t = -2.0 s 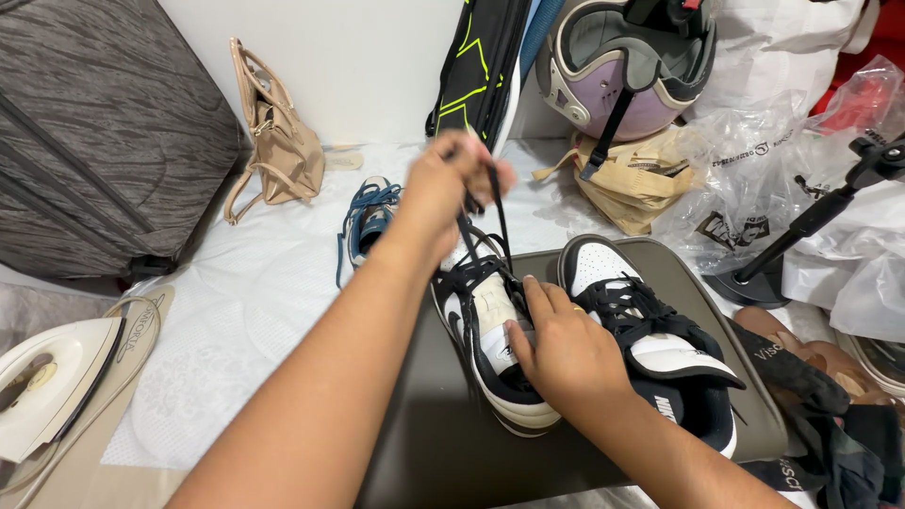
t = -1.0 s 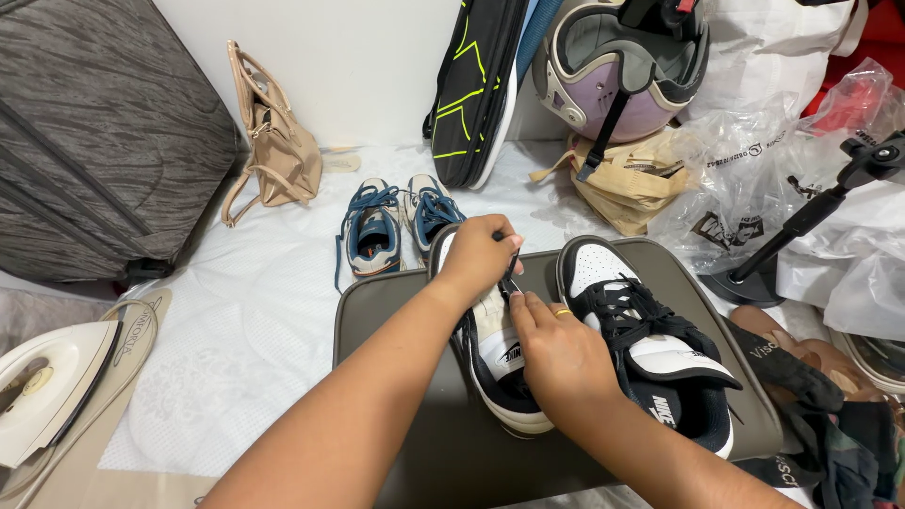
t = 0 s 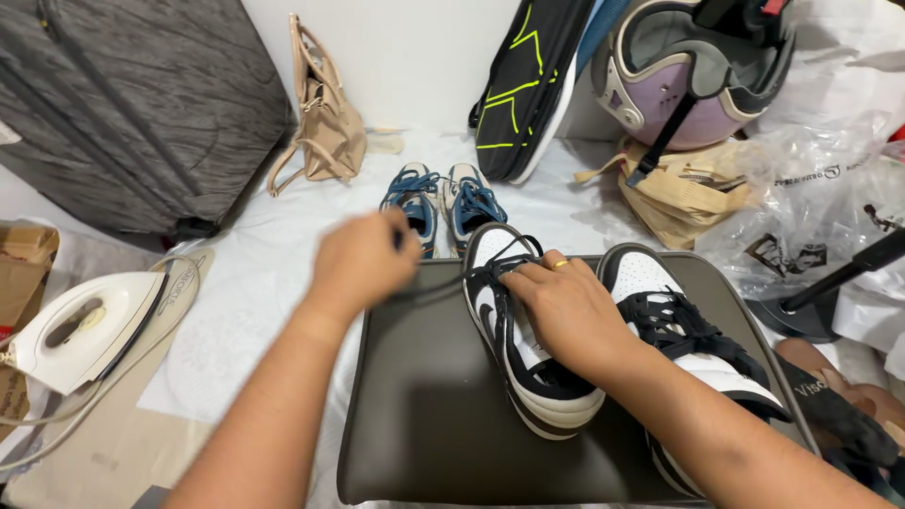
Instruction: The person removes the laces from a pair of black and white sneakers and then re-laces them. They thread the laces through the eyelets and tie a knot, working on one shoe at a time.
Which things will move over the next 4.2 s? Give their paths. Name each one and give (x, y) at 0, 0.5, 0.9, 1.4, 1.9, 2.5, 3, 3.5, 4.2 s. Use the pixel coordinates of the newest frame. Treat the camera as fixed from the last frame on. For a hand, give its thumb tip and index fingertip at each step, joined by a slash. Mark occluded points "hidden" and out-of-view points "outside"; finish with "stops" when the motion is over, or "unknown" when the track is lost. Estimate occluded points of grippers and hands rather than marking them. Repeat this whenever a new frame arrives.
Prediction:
black and white sneaker: (520, 334) (535, 357) (536, 354) (543, 358) stops
black shoelace: (445, 283) (453, 320) (473, 310) (485, 312) (485, 318) (501, 307) stops
left hand: (419, 237)/(408, 232) (502, 333)/(490, 336) (500, 339)/(490, 343) (509, 338)/(497, 344) (519, 348)/(508, 355) (513, 349)/(500, 349) (516, 349)/(503, 348) stops
right hand: (538, 303)/(511, 278) (526, 310)/(534, 302) (540, 300)/(549, 312) (553, 344)/(556, 335) (545, 323)/(546, 314) (609, 368)/(609, 348) (571, 358)/(581, 349) (574, 345)/(581, 314) (599, 351)/(594, 343)

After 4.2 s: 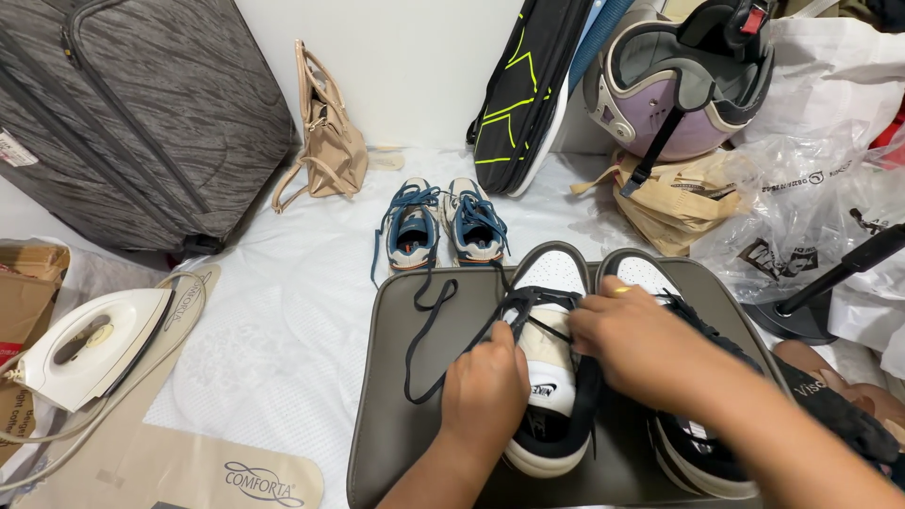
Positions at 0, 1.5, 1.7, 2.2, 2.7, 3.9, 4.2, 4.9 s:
black shoelace: (498, 311) (499, 307) (536, 318) (501, 299) (503, 299) (563, 299) (426, 304) (426, 303)
left hand: (516, 348)/(504, 346) (509, 344)/(499, 345) (510, 347)/(499, 351) (520, 338)/(504, 320) (510, 334)/(506, 307) (542, 291)/(551, 278) (558, 314)/(562, 291) (552, 319)/(559, 299)
right hand: (594, 349)/(588, 341) (608, 337)/(606, 327) (695, 346)/(703, 343) (543, 339)/(547, 313) (567, 335)/(565, 329) (562, 328)/(589, 330) (573, 313)/(581, 304) (565, 327)/(572, 314)

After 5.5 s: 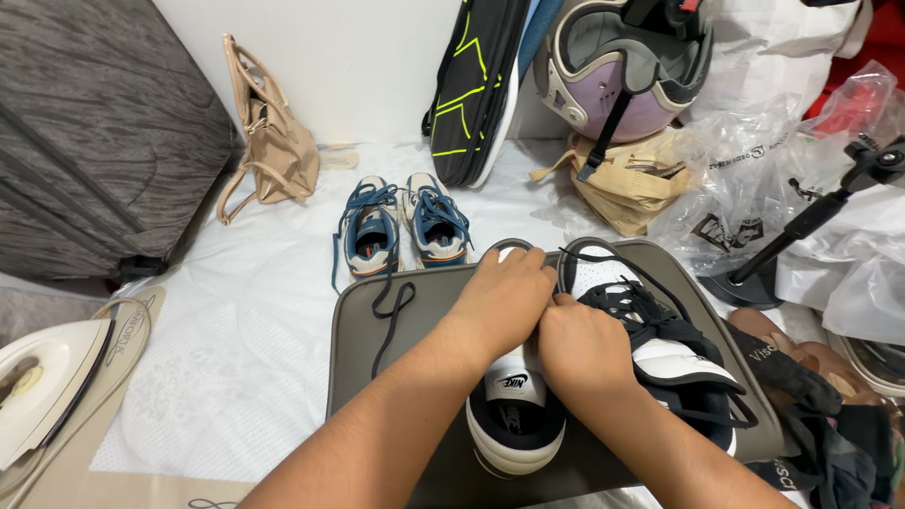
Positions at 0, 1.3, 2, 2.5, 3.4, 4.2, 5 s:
black shoelace: (396, 307) (462, 306) (395, 311) (413, 298) (392, 318) (423, 288) (390, 315)
left hand: (536, 300)/(543, 288) (472, 294)/(469, 313) (517, 316)/(518, 310) (364, 245)/(357, 250) (514, 308)/(510, 289) (404, 272)/(410, 269) (490, 309)/(495, 305)
right hand: (546, 326)/(551, 326) (546, 319)/(548, 317) (541, 337)/(544, 326) (543, 323)/(540, 299) (543, 332)/(544, 311) (540, 325)/(541, 294) (540, 322)/(532, 291)

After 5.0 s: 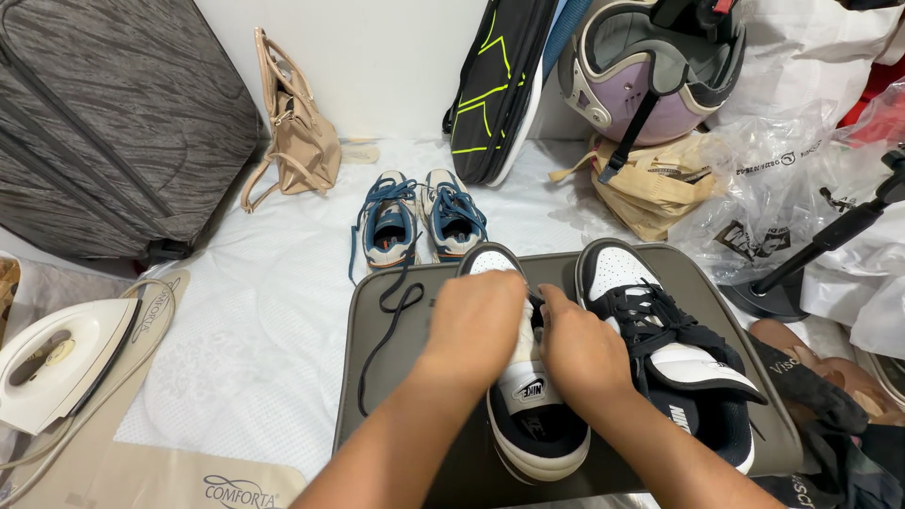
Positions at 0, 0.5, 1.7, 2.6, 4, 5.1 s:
black and white sneaker: (526, 368) (512, 364) (528, 382) (537, 373) (537, 384) (538, 371)
black shoelace: (400, 308) (475, 300) (417, 323) (439, 329) (451, 321) (492, 297)
left hand: (501, 306)/(506, 302) (424, 249)/(392, 193) (494, 349)/(492, 349) (492, 346)/(491, 340) (504, 349)/(502, 344) (495, 347)/(493, 338)
right hand: (551, 321)/(544, 290) (540, 331)/(498, 296) (512, 335)/(518, 327) (566, 322)/(570, 318) (523, 323)/(530, 306) (646, 287)/(668, 290)

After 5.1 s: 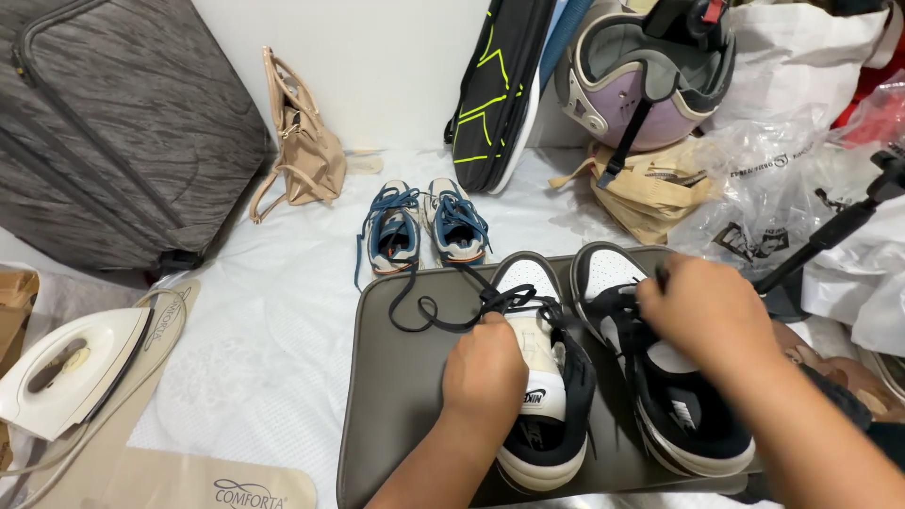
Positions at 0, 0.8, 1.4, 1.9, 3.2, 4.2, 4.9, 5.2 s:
black and white sneaker: (542, 373) (539, 379) (541, 376) (545, 379) (545, 375) (552, 376) (560, 373) (566, 377)
black shoelace: (495, 300) (479, 302) (503, 309) (484, 305) (522, 306) (484, 304) (560, 245) (550, 232)
left hand: (499, 350)/(496, 340) (504, 352)/(501, 343) (497, 351)/(496, 344) (510, 337)/(498, 328) (508, 364)/(509, 327) (521, 366)/(512, 307) (515, 372)/(518, 317) (530, 387)/(520, 317)
right hand: (647, 289)/(669, 292) (549, 326)/(535, 291) (682, 287)/(683, 245) (553, 331)/(545, 304) (616, 361)/(626, 350) (530, 300)/(545, 297) (632, 138)/(625, 146) (591, 192)/(597, 207)

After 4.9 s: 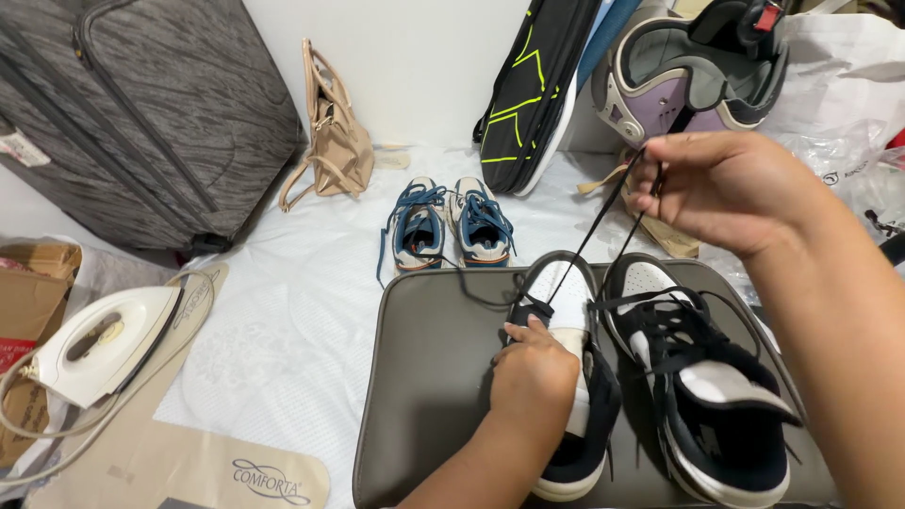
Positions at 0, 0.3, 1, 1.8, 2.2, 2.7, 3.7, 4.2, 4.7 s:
black and white sneaker: (573, 376) (579, 380) (552, 377) (549, 379) (542, 381) (543, 380) (542, 368) stops
black shoelace: (580, 247) (570, 233) (567, 252) (574, 262) (555, 339) (542, 292) (551, 301) (531, 295) (517, 288)
left hand: (527, 372)/(532, 318) (541, 388)/(534, 317) (577, 246)/(575, 269) (547, 280)/(538, 272) (547, 313)/(529, 291) (547, 224)/(534, 237) (553, 264)/(539, 276) (515, 284)/(491, 261) (536, 258)/(527, 281)
right hand: (661, 141)/(653, 150) (615, 195)/(620, 211) (585, 324)/(596, 318) (585, 299)/(566, 321) (588, 354)/(626, 371) (565, 340)/(582, 350) (562, 326)/(567, 315) (559, 326)/(562, 292) (549, 327)/(538, 265)

